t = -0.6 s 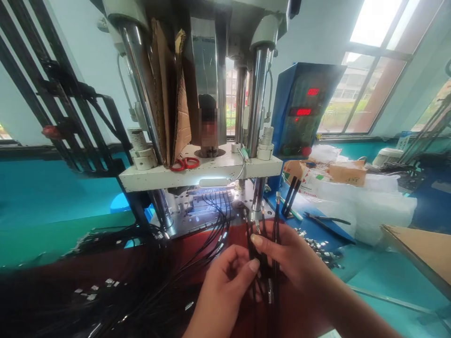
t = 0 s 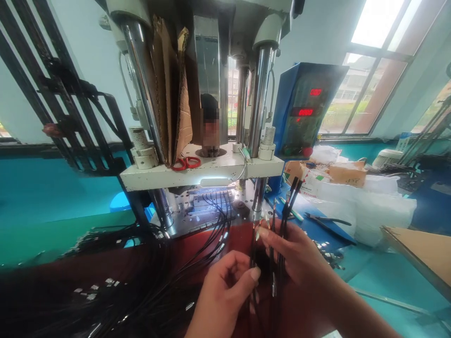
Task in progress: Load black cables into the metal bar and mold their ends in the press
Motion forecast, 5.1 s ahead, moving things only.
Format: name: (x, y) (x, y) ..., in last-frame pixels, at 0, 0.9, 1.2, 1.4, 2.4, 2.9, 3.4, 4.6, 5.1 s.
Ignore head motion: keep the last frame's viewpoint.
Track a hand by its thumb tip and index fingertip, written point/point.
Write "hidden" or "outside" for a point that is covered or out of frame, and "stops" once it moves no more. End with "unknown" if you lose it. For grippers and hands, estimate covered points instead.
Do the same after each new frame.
bunch of black cables with metal terminals: (268, 258) (268, 261) (265, 262) (277, 255) (272, 268) (266, 263) (259, 258) (258, 260) (259, 262)
black-handled cutting pliers: (328, 223) (328, 223) (328, 223) (328, 223) (328, 223) (328, 223) (338, 217) (289, 258) (289, 260)
left hand: (261, 267)/(256, 275) (262, 275)/(264, 279) (263, 263)/(264, 264) (276, 312)/(275, 318) unknown
right hand: (261, 230)/(261, 235) (251, 241)/(255, 248) (249, 247)/(253, 254) (257, 238)/(260, 244) (262, 252)/(261, 260) (308, 218)/(304, 213) (335, 221)/(333, 216) (298, 263)/(285, 246) (298, 266)/(285, 251)

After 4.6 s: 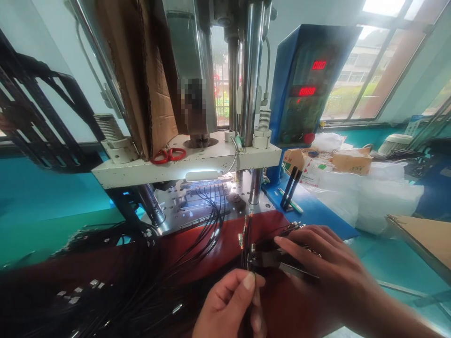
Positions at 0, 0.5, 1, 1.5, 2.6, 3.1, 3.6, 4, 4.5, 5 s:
bunch of black cables with metal terminals: (247, 263) (249, 264) (250, 265) (251, 269) hidden hidden (261, 283) (277, 281) (278, 285) (278, 287)
black-handled cutting pliers: (282, 260) (283, 261) (307, 253) (314, 212) (321, 214) stops
slotted metal bar: hidden hidden hidden hidden (204, 221) (209, 222) (279, 202) (269, 215) (270, 219) (265, 224)
left hand: (254, 275)/(263, 289) (256, 277)/(263, 289) (258, 278)/(265, 290) (253, 278)/(264, 301) unknown
right hand: (293, 264)/(278, 246) (293, 267)/(278, 251) (303, 258)/(290, 244) (309, 215)/(313, 209) (236, 218)/(232, 215) (236, 225)/(234, 219) (289, 224)/(280, 222) (281, 241)/(270, 235) (278, 246)/(268, 241) (275, 248)/(269, 245)

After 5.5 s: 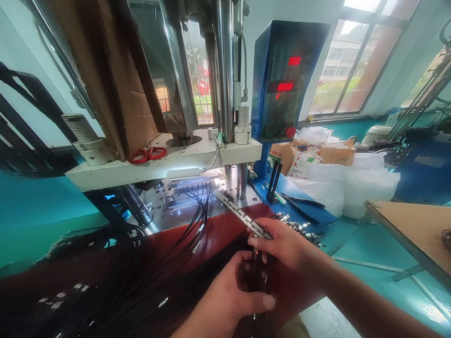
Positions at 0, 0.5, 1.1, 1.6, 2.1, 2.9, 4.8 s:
bunch of black cables with metal terminals: (258, 274) (259, 267) (257, 273) (256, 272) (259, 275) (247, 265) (243, 256)
slotted metal bar: (243, 215) (243, 213) (246, 212) (246, 215) (243, 216) (235, 207) (248, 228)
single black cable: hidden hidden (249, 256) outside hidden hidden hidden
left hand: (276, 304)/(264, 262) (269, 285)/(258, 279) (251, 256)/(246, 261) outside/(257, 337) unknown
right hand: (250, 241)/(251, 240) (250, 239)/(251, 239) (252, 236)/(254, 238) (254, 237)/(253, 238) (252, 241)/(252, 242) (239, 229)/(241, 227) (261, 242)/(250, 239)

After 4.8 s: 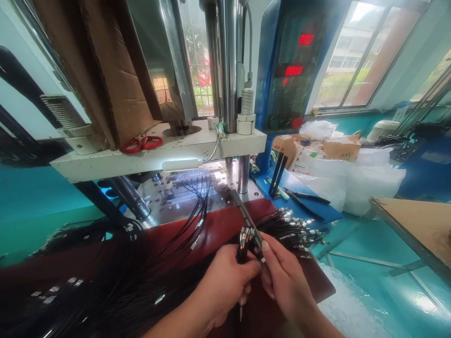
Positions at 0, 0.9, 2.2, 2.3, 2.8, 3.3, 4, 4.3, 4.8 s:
bunch of black cables with metal terminals: (244, 253) (235, 256) (244, 255) (242, 255) (231, 254) (230, 258) (239, 256) stops
slotted metal bar: (250, 225) (259, 232) (252, 226) (254, 227) (257, 230) (257, 231) (253, 229) (253, 229) (250, 227)
left hand: (264, 261)/(260, 268) (254, 245)/(249, 249) (263, 251)/(257, 257) (258, 247)/(255, 252) (241, 239)/(239, 238) (243, 232)/(245, 238) (258, 243)/(251, 253) stops

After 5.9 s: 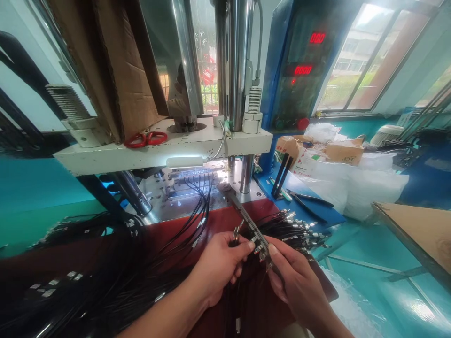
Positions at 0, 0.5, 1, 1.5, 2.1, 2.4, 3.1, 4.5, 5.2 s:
bunch of black cables with metal terminals: (238, 257) (237, 258) (234, 260) (230, 261) (228, 260) (226, 258) (229, 259) (240, 268) (245, 272)
left hand: (257, 241)/(250, 250) (253, 242)/(248, 252) (253, 243)/(247, 251) (246, 239)/(244, 248) (236, 240)/(232, 241) (242, 234)/(236, 239) (245, 235)/(239, 246) (247, 234)/(242, 251) (227, 233)/(229, 239)
right hand: (269, 245)/(257, 238) (267, 246)/(256, 237) (263, 249)/(251, 236) (273, 247)/(260, 241) (268, 258)/(260, 243) (268, 257)/(260, 244) (264, 249)/(255, 238) (276, 254)/(265, 244) (279, 254)/(268, 246)

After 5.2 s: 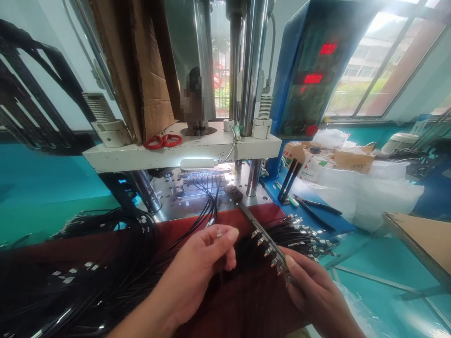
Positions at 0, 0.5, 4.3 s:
bunch of black cables with metal terminals: (254, 272) (254, 271) (238, 238)
slotted metal bar: (265, 239) (264, 238) (242, 223)
bunch of black cables with molded ends: (210, 208) (210, 208) (201, 213)
left hand: (237, 233)/(238, 239) (242, 234)/(238, 239) (205, 211)/(216, 219)

